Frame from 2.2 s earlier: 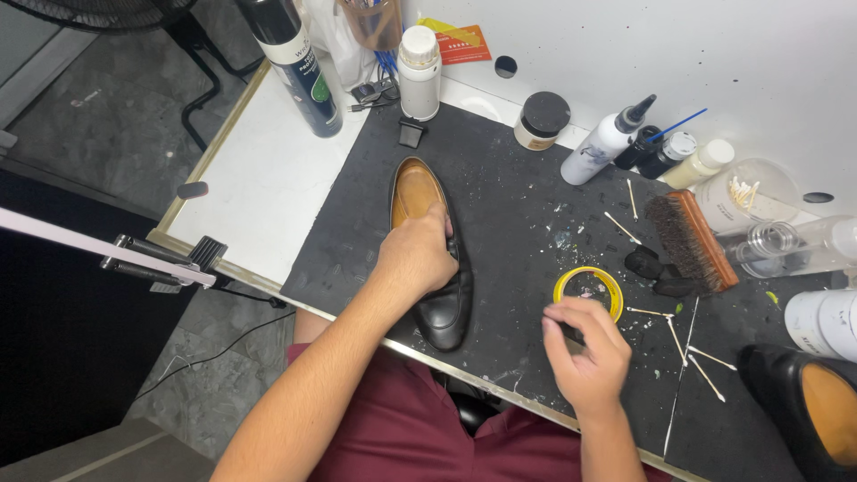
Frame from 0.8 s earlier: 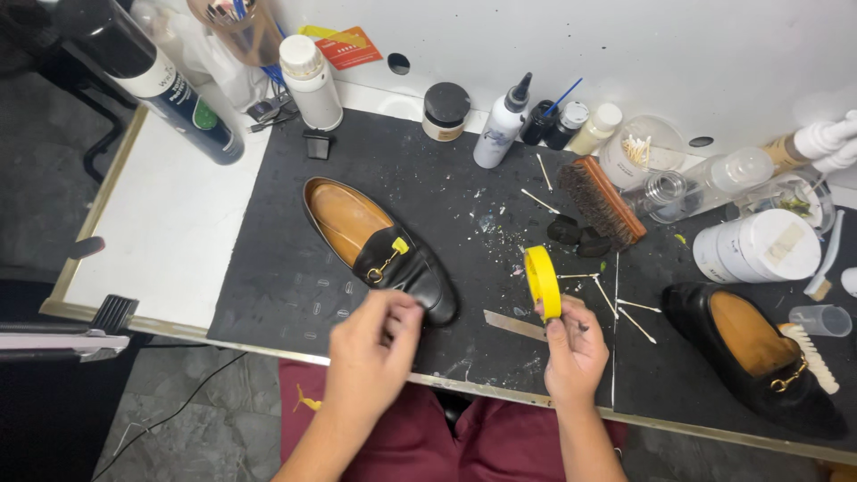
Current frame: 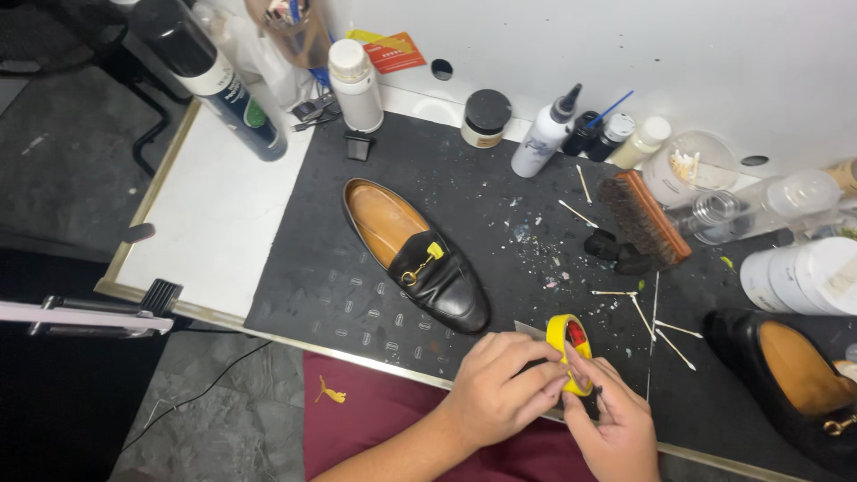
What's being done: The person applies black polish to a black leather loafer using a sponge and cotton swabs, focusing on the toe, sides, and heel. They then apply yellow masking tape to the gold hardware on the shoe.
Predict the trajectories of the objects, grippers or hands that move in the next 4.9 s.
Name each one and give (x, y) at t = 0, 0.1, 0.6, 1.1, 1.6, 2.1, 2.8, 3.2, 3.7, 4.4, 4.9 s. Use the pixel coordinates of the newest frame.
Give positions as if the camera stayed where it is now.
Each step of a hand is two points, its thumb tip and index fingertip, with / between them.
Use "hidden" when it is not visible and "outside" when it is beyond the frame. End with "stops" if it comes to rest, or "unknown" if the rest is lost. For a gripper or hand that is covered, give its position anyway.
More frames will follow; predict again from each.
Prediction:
roll of yellow masking tape: (570, 353) (561, 356) (559, 347) (562, 349) (579, 303) (572, 296) stops
flat metal cutter blade: (529, 329) (529, 329) (529, 329) (529, 329) (529, 329) (578, 350) (588, 334) (574, 324) (587, 313) (590, 335) (579, 326)
left hand: (558, 385)/(558, 364) (558, 389)/(555, 367) (553, 392)/(540, 367) (540, 378)/(537, 365) (526, 368)/(523, 362) (535, 370)/(530, 360) (546, 356)/(545, 347) (547, 364)/(545, 354) stops
right hand: (564, 395)/(568, 349) (560, 397)/(563, 353) (561, 392)/(559, 349) (552, 389)/(557, 348) (614, 331)/(599, 321) (568, 367)/(584, 346) (606, 364)/(611, 347) (584, 347)/(587, 337) (597, 351)/(601, 329) (595, 367)/(606, 364) (580, 352)/(585, 342)

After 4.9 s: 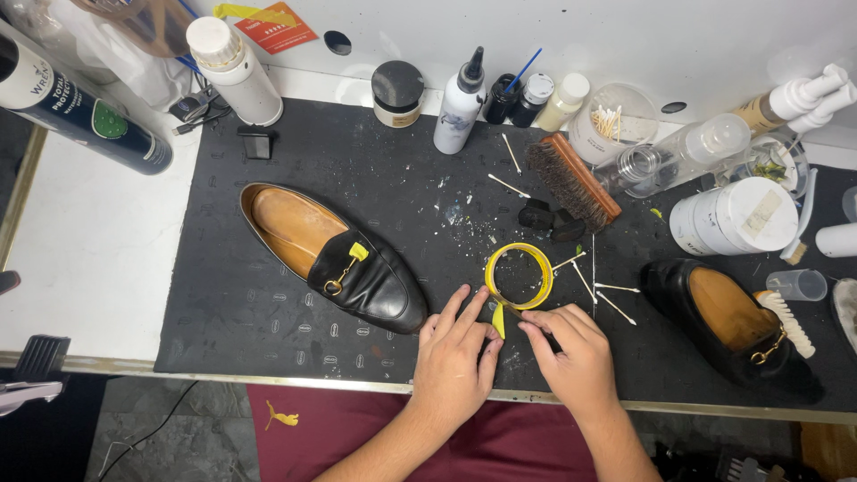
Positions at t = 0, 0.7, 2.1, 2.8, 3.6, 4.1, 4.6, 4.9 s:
black leather loafer with gold buckle: (335, 258) (335, 258) (335, 258) (321, 243) (345, 253) stops
flat metal cutter blade: (513, 309) (495, 303) hidden (498, 308) stops
small cut piece of yellow tape: (498, 320) (498, 321) (421, 349) (374, 287) (386, 262) (364, 274) (350, 286) (357, 283)
left hand: (495, 344)/(490, 337) (495, 351)/(497, 338) (405, 350)/(404, 342) (320, 278)/(322, 268) (352, 295)/(352, 275) (352, 285)/(349, 280) (354, 270)/(341, 279) (346, 285)/(342, 284)
right hand: (524, 326)/(528, 315) (516, 324)/(514, 308) (437, 345)/(429, 321) (388, 298)/(390, 284) (396, 270)/(395, 251) (377, 279)/(379, 259) (356, 287)/(359, 284) (355, 293)/(361, 289)

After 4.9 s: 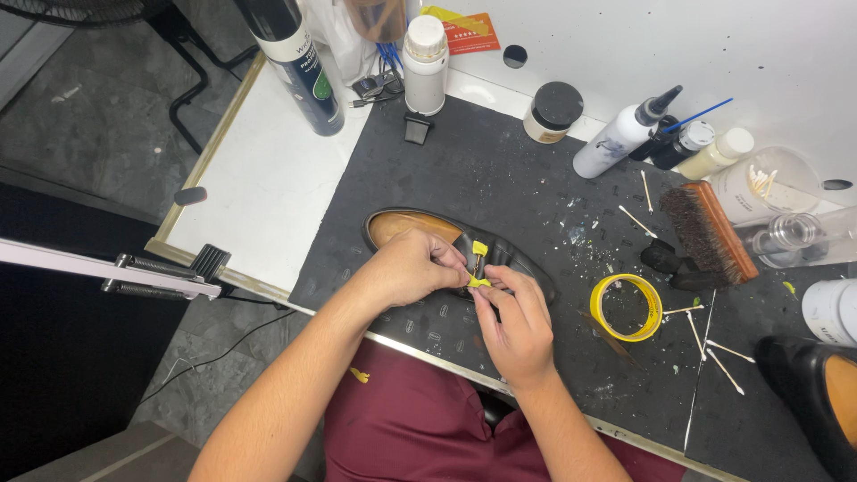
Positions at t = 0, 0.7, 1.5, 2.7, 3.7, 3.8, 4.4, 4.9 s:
left hand: (465, 281)/(457, 280) (460, 283)/(458, 277) (458, 289)/(443, 287) (458, 283)/(454, 261) (452, 290)/(454, 281) stops

